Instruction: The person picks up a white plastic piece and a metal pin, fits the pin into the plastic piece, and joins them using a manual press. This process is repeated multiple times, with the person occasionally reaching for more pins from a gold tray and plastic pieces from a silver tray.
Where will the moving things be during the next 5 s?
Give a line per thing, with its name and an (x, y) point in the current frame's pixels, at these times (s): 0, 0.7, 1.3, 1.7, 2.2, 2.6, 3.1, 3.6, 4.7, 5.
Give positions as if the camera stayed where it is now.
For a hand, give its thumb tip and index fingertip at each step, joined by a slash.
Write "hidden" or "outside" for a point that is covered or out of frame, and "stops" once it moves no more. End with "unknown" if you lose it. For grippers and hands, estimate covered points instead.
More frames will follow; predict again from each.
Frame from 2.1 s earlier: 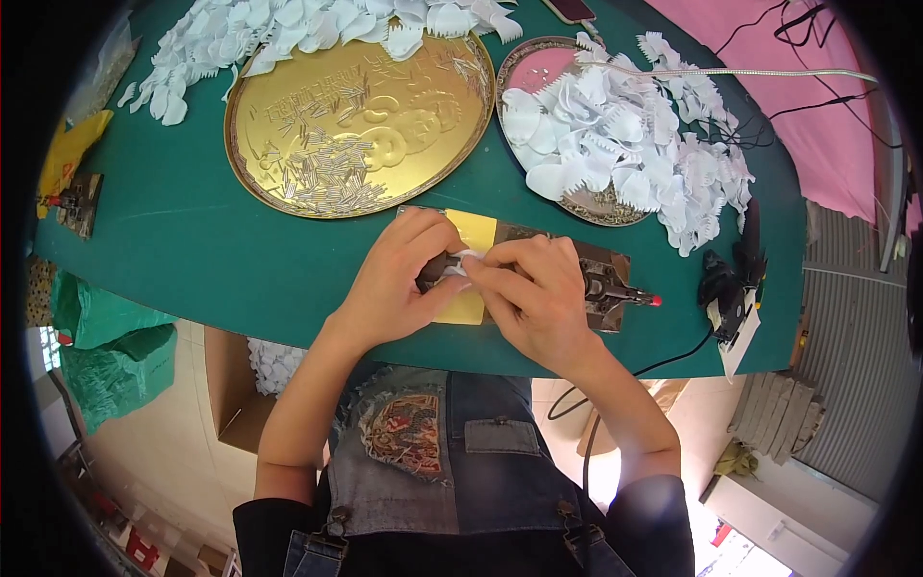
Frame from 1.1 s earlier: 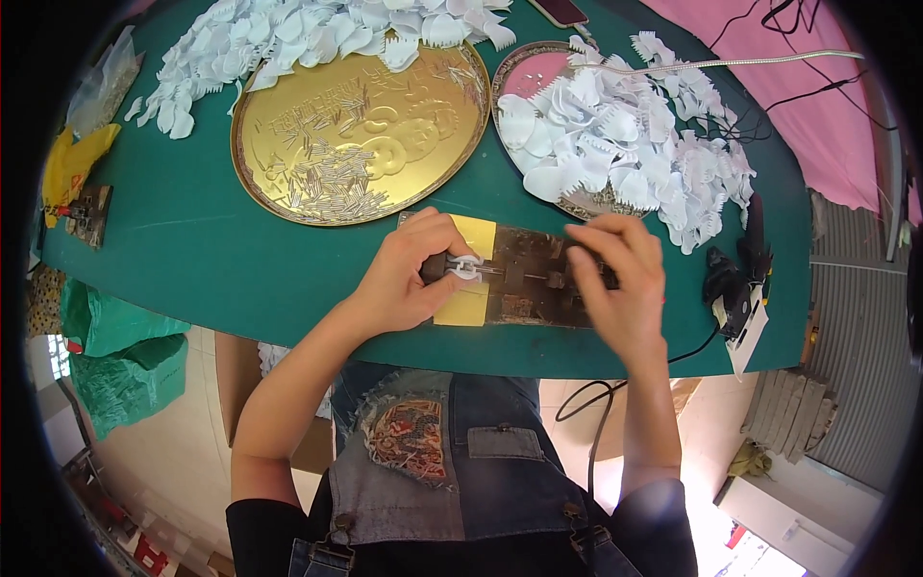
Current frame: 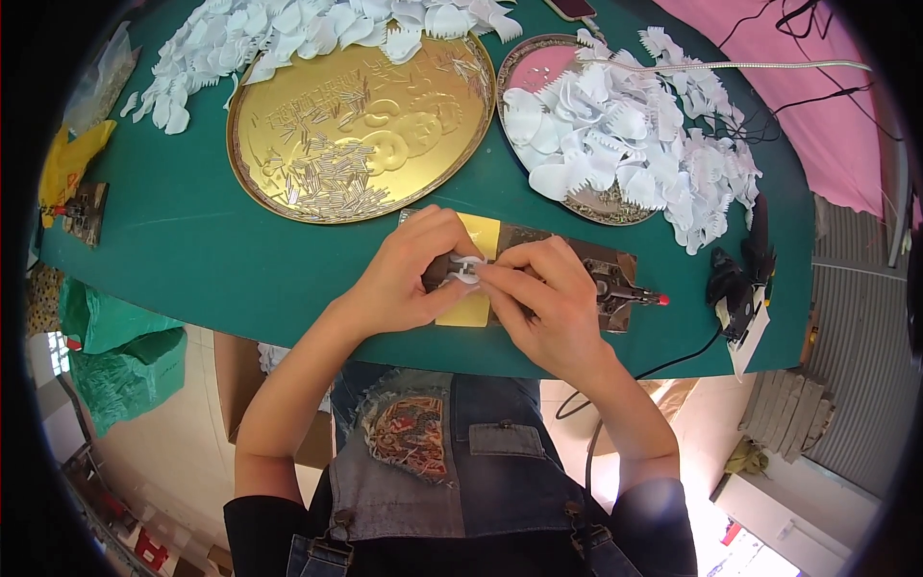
white plastic claw clip: (467, 270) (467, 267) (467, 267) (462, 269) (465, 275) (246, 372) hidden hidden hidden hidden
white plastic clip half: hidden hidden hidden hidden hidden hidden (399, 52) (463, 292) (463, 275) (468, 275)
white plastic clip half: hidden hidden hidden hidden hidden hidden hidden hidden (659, 242) (623, 245)
left hand: (468, 282)/(467, 263) (469, 285)/(466, 263) (472, 281)/(457, 265) (464, 285)/(457, 269) (475, 301)/(457, 275) (229, 374)/(210, 327) (390, 53)/(396, 40) (454, 300)/(470, 289) (448, 280)/(462, 252) (454, 282)/(459, 229)
right hand: (491, 288)/(484, 272) (489, 286)/(486, 272) (683, 275)/(669, 300) (677, 263)/(659, 243) (684, 298)/(686, 285) (684, 275)/(684, 267) (672, 303)/(672, 294) (673, 241)/(682, 235) (675, 225)/(678, 218) (473, 240)/(477, 222)

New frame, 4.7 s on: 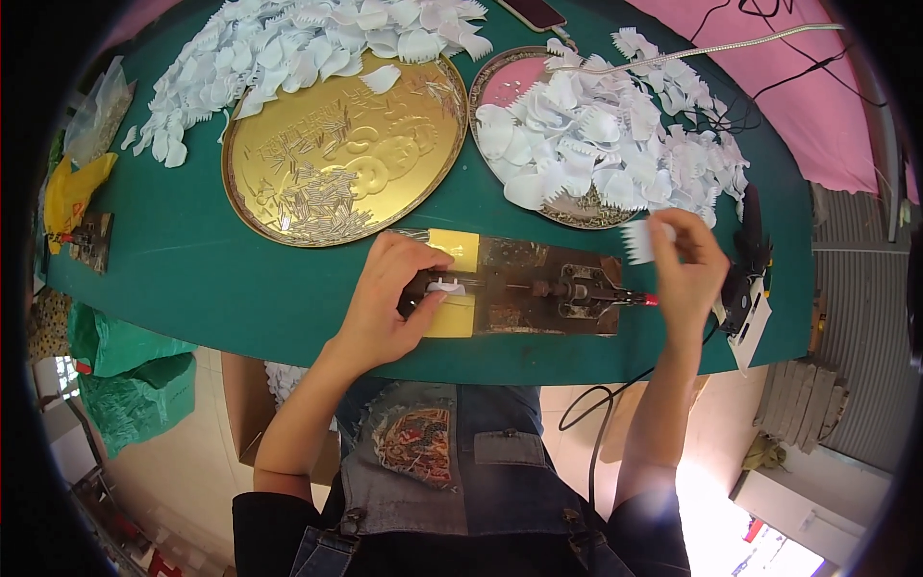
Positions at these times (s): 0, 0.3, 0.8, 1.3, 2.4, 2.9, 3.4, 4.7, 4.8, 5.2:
white plastic clip half: (637, 241) (601, 247) (532, 259) (460, 273) stops
left hand: (433, 294)/(442, 266) (439, 296)/(437, 245) (439, 295)/(439, 263) (442, 296)/(446, 272) (440, 300)/(445, 271) (437, 299)/(444, 270) (441, 296)/(447, 271) (447, 298)/(458, 274) (450, 296)/(457, 270) (453, 298)/(465, 260)
right hand: (652, 223)/(655, 215) (450, 255)/(453, 237) (456, 263)/(444, 240) (365, 140)/(375, 127) (485, 284)/(489, 277) (573, 213)/(578, 208) (586, 207)/(590, 203) (561, 219)/(553, 210) (550, 230)/(542, 219) (505, 280)/(490, 268)

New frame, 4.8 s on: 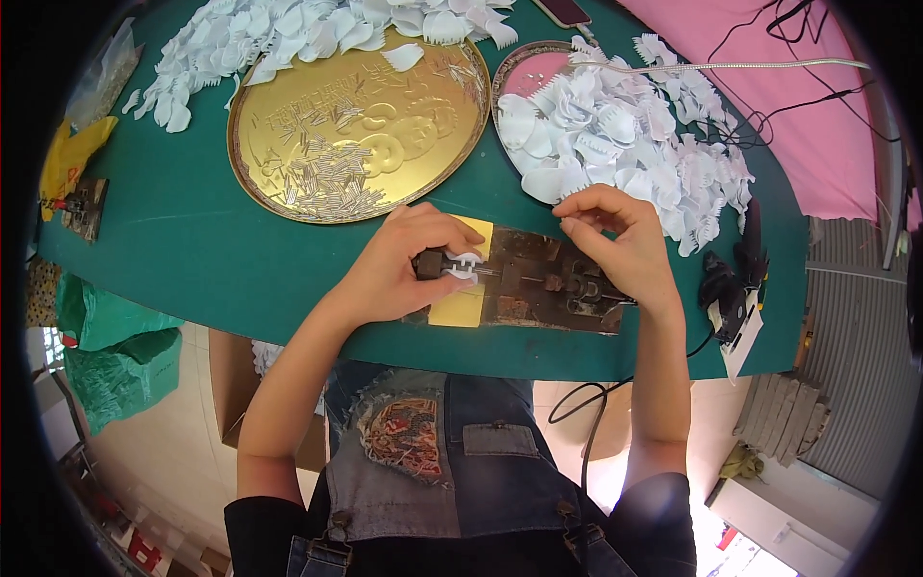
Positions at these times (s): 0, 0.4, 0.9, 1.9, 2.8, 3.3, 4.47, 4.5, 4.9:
red-handled press lever: (648, 302) (648, 302) (648, 302) (648, 302) (648, 302) (648, 302) (666, 304) (667, 307) (650, 303)
right hand: (566, 225)/(559, 213) (519, 271)/(504, 258) (498, 274)/(486, 258) (471, 273)/(469, 268) (477, 283)/(474, 275) (472, 286)/(474, 282) (689, 274)/(640, 277) (689, 276)/(638, 274) (700, 312)/(700, 298)

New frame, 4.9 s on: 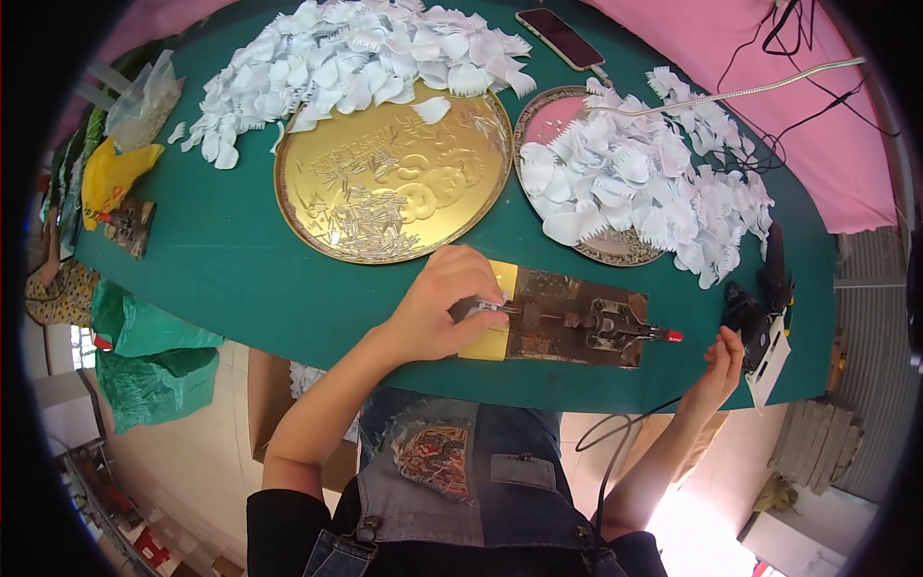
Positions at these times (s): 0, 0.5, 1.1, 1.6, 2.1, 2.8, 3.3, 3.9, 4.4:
white plastic clip half: (431, 110) (431, 110) (430, 100) (467, 296) (481, 318) (488, 317) stops
white plastic clip half: hidden hidden hidden hidden hidden hidden (504, 260) (487, 293) (493, 298)
left hand: (500, 321)/(493, 304) (274, 373)/(255, 351) (417, 112)/(418, 100) (459, 306)/(452, 288) (475, 322)/(476, 311) (475, 318)/(480, 312) (477, 313)/(474, 267) (479, 315)/(479, 270) (481, 318)/(476, 295)
right hand: (721, 342)/(722, 328) (703, 319)/(705, 311) (699, 334)/(699, 327) (686, 269)/(698, 268) (720, 268)/(715, 263) (705, 268)/(715, 240) (509, 270)/(508, 246) (501, 300)/(494, 288) (485, 243)/(480, 231)

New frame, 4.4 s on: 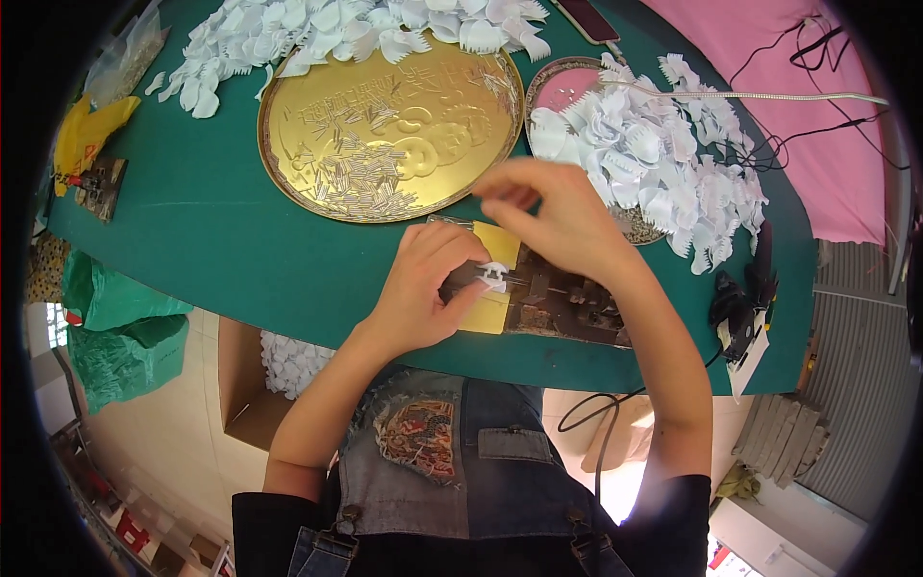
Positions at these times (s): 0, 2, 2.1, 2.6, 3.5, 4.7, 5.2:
small metal spring: hidden hidden hidden hidden (648, 212) (529, 245) (494, 267)
right hand: (492, 208)/(486, 194) (632, 236)/(642, 238) (630, 233)/(635, 236) (628, 220)/(632, 219) (652, 211)/(652, 206) (540, 245)/(532, 239) (508, 273)/(505, 262)

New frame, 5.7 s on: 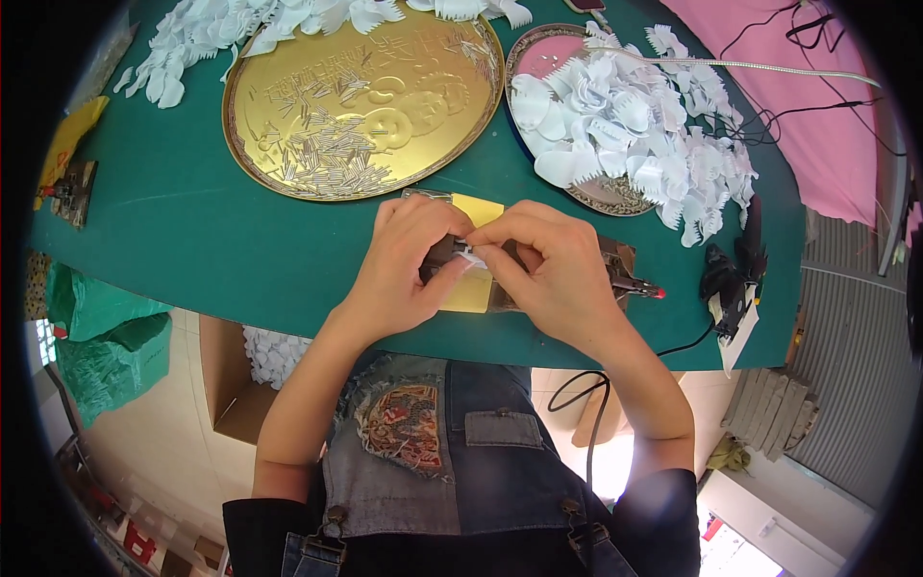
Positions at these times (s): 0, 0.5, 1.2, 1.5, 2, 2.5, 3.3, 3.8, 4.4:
red-handled press lever: (656, 291) (656, 291) (656, 291) (656, 291) (656, 292) (692, 301) (651, 296) stops
left hand: (460, 263)/(463, 237) (456, 264)/(463, 240) (455, 265)/(464, 240) (458, 264)/(464, 240) (457, 265)/(463, 243) (455, 265)/(457, 246) (483, 275)/(467, 251) (237, 245)/(225, 197) (407, 62)/(423, 52)
right hand: (483, 256)/(482, 248) (489, 269)/(476, 254) (483, 266)/(475, 261) (482, 269)/(468, 256) (650, 261)/(646, 244) (720, 279)/(695, 278) (673, 280)/(673, 269) (668, 258)/(668, 250) (676, 277)/(678, 268)

